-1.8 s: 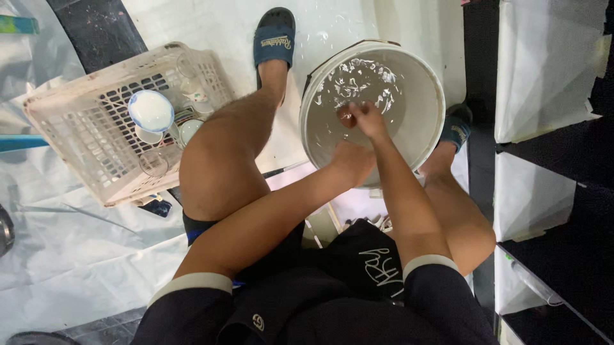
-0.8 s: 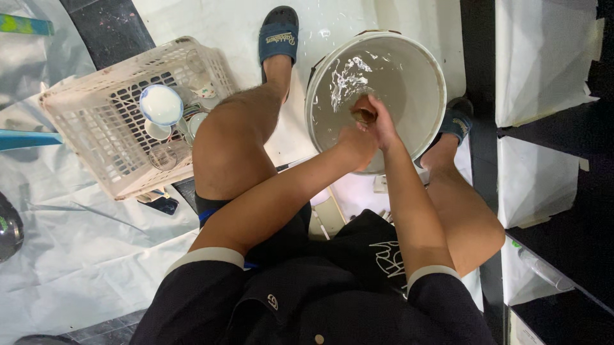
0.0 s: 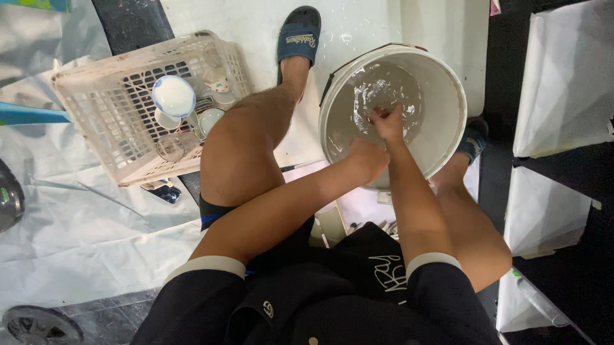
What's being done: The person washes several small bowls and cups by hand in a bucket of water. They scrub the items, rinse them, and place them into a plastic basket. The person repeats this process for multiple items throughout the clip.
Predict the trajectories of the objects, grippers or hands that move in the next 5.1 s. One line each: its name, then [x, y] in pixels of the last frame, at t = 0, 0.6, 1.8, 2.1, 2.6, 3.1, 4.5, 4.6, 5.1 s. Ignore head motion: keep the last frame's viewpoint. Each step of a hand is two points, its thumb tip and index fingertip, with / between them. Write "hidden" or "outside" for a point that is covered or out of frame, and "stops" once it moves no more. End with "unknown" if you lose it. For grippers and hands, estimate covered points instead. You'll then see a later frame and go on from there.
small brown cup: [380, 115] [388, 136] [364, 122] [353, 118] [349, 112] [362, 112] [376, 123] [373, 120] [378, 127]
left hand: [367, 169]/[373, 166] [383, 154]/[389, 120] [365, 143]/[363, 111] [362, 130]/[350, 131] [360, 123]/[345, 112] [361, 128]/[359, 103] [369, 138]/[368, 122] [365, 131]/[369, 122] [372, 141]/[373, 126]
right hand: [371, 112]/[380, 108] [400, 111]/[375, 127] [370, 151]/[374, 135] [373, 160]/[376, 145] [366, 155]/[369, 142] [366, 158]/[369, 143] [374, 164]/[376, 149] stops

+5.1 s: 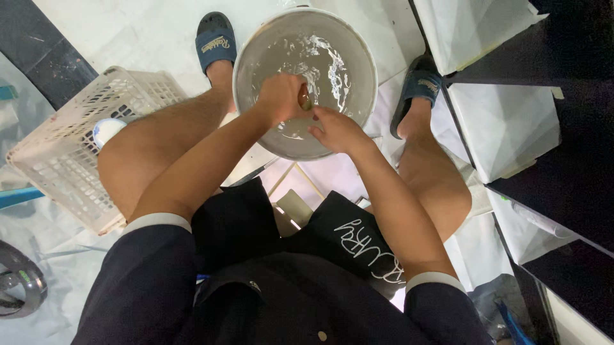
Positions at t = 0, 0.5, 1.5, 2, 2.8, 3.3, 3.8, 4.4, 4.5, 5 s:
small brown cup: [304, 97] [300, 96] [196, 159] [154, 184] [153, 174] [196, 161] [193, 163] hidden hidden hidden
right hand: [310, 129]/[311, 115] [311, 126]/[313, 112] [308, 116]/[305, 90] [290, 111]/[292, 79] [284, 119]/[286, 90] [282, 127]/[283, 99] [286, 127]/[287, 104] [303, 117]/[297, 98] [316, 111]/[314, 90] outside

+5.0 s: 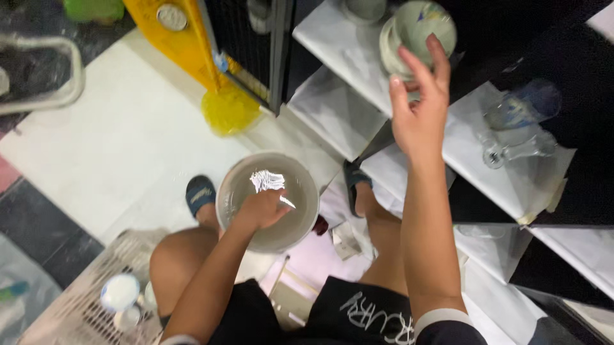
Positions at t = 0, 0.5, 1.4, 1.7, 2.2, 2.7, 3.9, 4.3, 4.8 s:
white bowl with blue and yellow pattern: [425, 31] [419, 23] [248, 166] [261, 175] [265, 186] [273, 195] [270, 202] [265, 192] [253, 174]
left hand: [286, 210]/[283, 194] [291, 212]/[289, 196] [235, 164]/[237, 156] [250, 180]/[241, 166] [247, 183]/[240, 169] [254, 189]/[248, 185] [259, 198]/[257, 190] [256, 203]/[253, 189] [260, 200]/[260, 197]
right hand: [394, 82]/[399, 58] [387, 65]/[388, 50] [281, 156]/[281, 135] [275, 170]/[274, 162] [285, 181]/[282, 178] [290, 190]/[286, 187] [274, 194]/[274, 188] [279, 190]/[264, 177] [273, 180]/[255, 167]

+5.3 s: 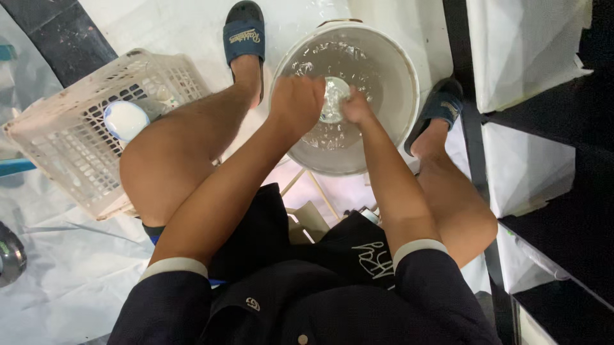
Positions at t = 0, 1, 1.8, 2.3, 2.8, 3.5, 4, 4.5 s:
white bowl with blue and yellow pattern: [332, 100] [349, 113] [343, 111] [346, 105] [359, 95] [342, 100] [346, 116] [342, 105]
left hand: [319, 95]/[316, 98] [335, 107]/[329, 91] [325, 112]/[323, 89] [322, 105]/[328, 76] [317, 104]/[317, 101] [321, 93]/[318, 82] [327, 112]/[329, 82] [326, 109]/[326, 87]
right hand: [344, 99]/[345, 86] [350, 108]/[353, 98] [350, 118]/[346, 107] [362, 102]/[359, 83] [380, 109]/[371, 78] [355, 102]/[353, 91] [356, 120]/[361, 105] [349, 110]/[351, 96]

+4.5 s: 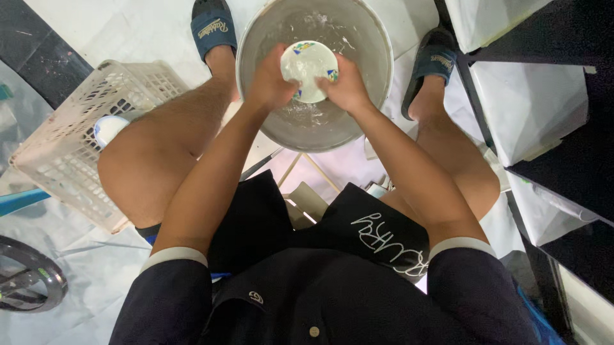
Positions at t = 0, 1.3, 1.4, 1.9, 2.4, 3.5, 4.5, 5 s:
white bowl with blue and yellow pattern: [309, 72] [319, 47] [318, 48] [324, 73] [333, 73] [171, 66] [106, 162] [134, 149]
left hand: [293, 80]/[289, 57] [283, 72]/[295, 25] [284, 70]/[292, 22] [300, 76]/[293, 15] [300, 91]/[299, 51] [173, 72]/[201, 86] [122, 157]/[128, 162] [147, 150]/[158, 162]
right hand: [318, 76]/[317, 61] [347, 64]/[324, 24] [349, 64]/[324, 25] [350, 80]/[333, 43] [358, 77]/[341, 44] [341, 88]/[344, 61] [312, 95]/[322, 64] [315, 93]/[329, 58]

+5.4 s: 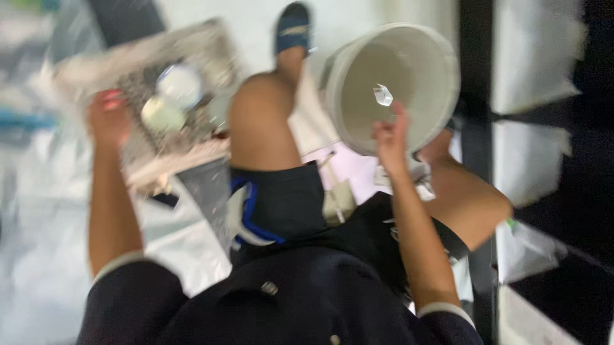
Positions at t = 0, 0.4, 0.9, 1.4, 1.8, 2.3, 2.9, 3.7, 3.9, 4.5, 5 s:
clear drinking glass: [541, 267] [541, 267] [541, 267] [541, 267] [541, 267] [528, 257] [588, 323] [424, 109] [381, 93] [384, 91] [408, 115]
left hand: [121, 97]/[117, 88] [335, 78]/[344, 54] [366, 115]/[370, 90] [363, 137]/[381, 121] [394, 147]/[410, 132] [395, 163]/[416, 145] [419, 205]/[450, 180] [374, 120]/[375, 104] [371, 116]/[362, 91] [362, 106]/[359, 85] [380, 124]/[385, 91]
right hand: [376, 124]/[392, 102] [379, 138]/[388, 120] [389, 150]/[399, 132] [510, 203]/[529, 197] [493, 248]/[508, 259] [501, 230]/[521, 248] [507, 275]/[557, 284] [428, 105]/[464, 70] [443, 88]/[481, 55] [439, 103]/[458, 78] [384, 126]/[388, 113]

